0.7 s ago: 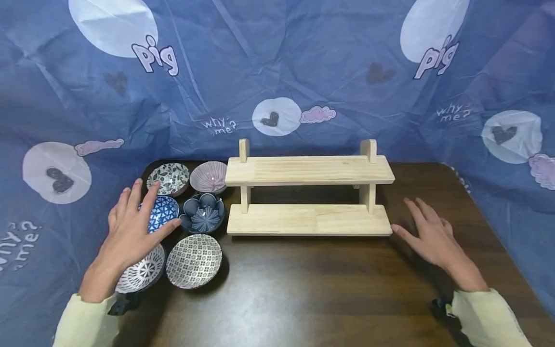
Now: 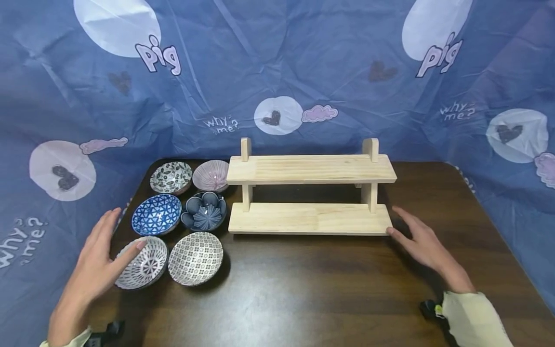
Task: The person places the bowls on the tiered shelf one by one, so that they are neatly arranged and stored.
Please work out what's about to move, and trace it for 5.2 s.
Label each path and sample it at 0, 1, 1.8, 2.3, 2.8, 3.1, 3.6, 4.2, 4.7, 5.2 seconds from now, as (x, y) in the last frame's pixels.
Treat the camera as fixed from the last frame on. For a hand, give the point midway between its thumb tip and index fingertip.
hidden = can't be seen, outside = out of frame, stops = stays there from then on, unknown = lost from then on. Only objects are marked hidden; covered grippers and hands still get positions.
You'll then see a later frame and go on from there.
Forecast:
white bowl with dark radial pattern: (141, 263) (141, 263) (141, 263) (141, 263) (141, 262) (140, 262) (135, 257) (136, 246) (140, 238) (151, 226)
left hand: (134, 221) (129, 250) (129, 259) (129, 260) (128, 260) (127, 261) (121, 257) (120, 246) (124, 237) (134, 227)

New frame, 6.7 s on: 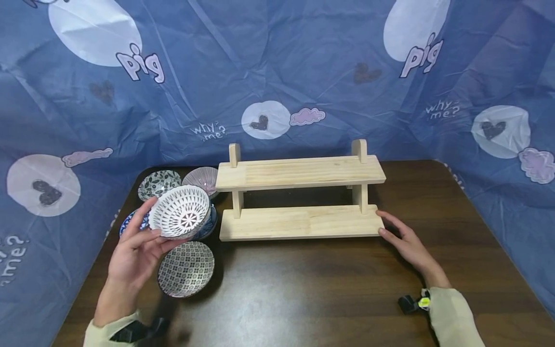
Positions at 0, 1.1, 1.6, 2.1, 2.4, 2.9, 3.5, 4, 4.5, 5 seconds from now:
white bowl with dark radial pattern: (179, 213) (214, 195) (227, 187) (239, 182) (247, 178) (257, 172) (268, 167) (279, 165) (290, 163) (300, 162)
left hand: (163, 212) (195, 194) (209, 187) (220, 180) (226, 177) (237, 171) (248, 167) (258, 165) (269, 162) (279, 160)

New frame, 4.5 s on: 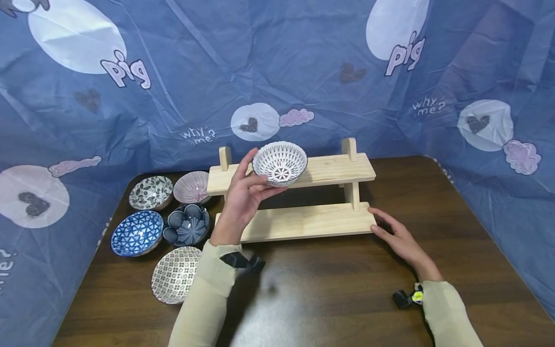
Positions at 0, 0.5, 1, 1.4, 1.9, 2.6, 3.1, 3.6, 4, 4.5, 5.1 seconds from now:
white bowl with dark radial pattern: (280, 164) (290, 163) (301, 160) (310, 160) (323, 157) (331, 157) stops
left hand: (259, 164) (269, 162) (281, 160) (289, 159) (300, 157) (308, 157) (312, 155) (312, 154) (311, 153) (297, 157) (282, 165)

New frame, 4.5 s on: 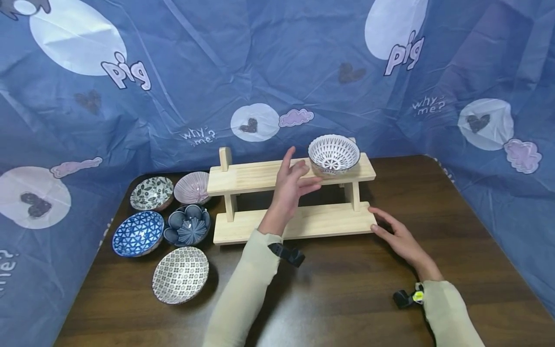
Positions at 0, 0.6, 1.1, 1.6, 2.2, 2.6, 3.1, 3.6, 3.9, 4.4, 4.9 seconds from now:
left hand: (297, 157) (282, 165) (269, 177) (254, 187) (227, 201) (208, 207) (190, 221) (165, 237) (152, 247) (132, 261) (137, 268)

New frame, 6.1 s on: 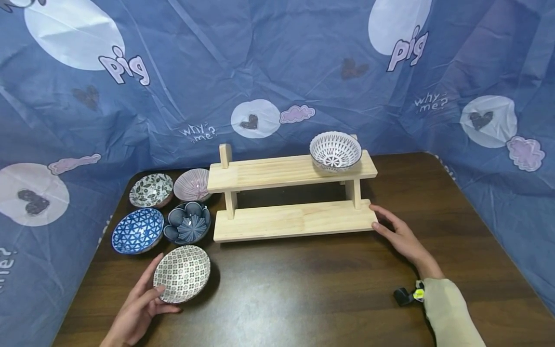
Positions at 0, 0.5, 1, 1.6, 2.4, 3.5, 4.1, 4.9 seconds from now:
cream bowl with checkered pattern: (182, 274) (183, 273) (182, 275) (179, 272) (174, 260) (178, 240) (186, 227) (192, 215)
left hand: (166, 264) (167, 265) (166, 267) (161, 266) (155, 257) (156, 237) (162, 226) (168, 214)

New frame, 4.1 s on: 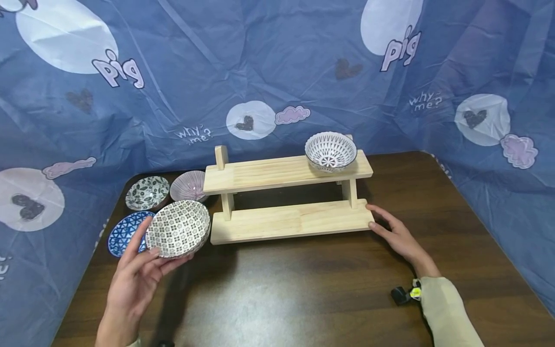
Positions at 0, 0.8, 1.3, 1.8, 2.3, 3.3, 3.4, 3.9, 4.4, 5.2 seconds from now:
cream bowl with checkered pattern: (178, 229) (183, 217) (188, 207) (196, 197) (204, 189) (222, 177) (225, 175) (237, 172) (250, 167) (264, 162)
left hand: (158, 229) (163, 216) (168, 207) (176, 198) (184, 188) (201, 176) (204, 175) (215, 171) (229, 167) (243, 162)

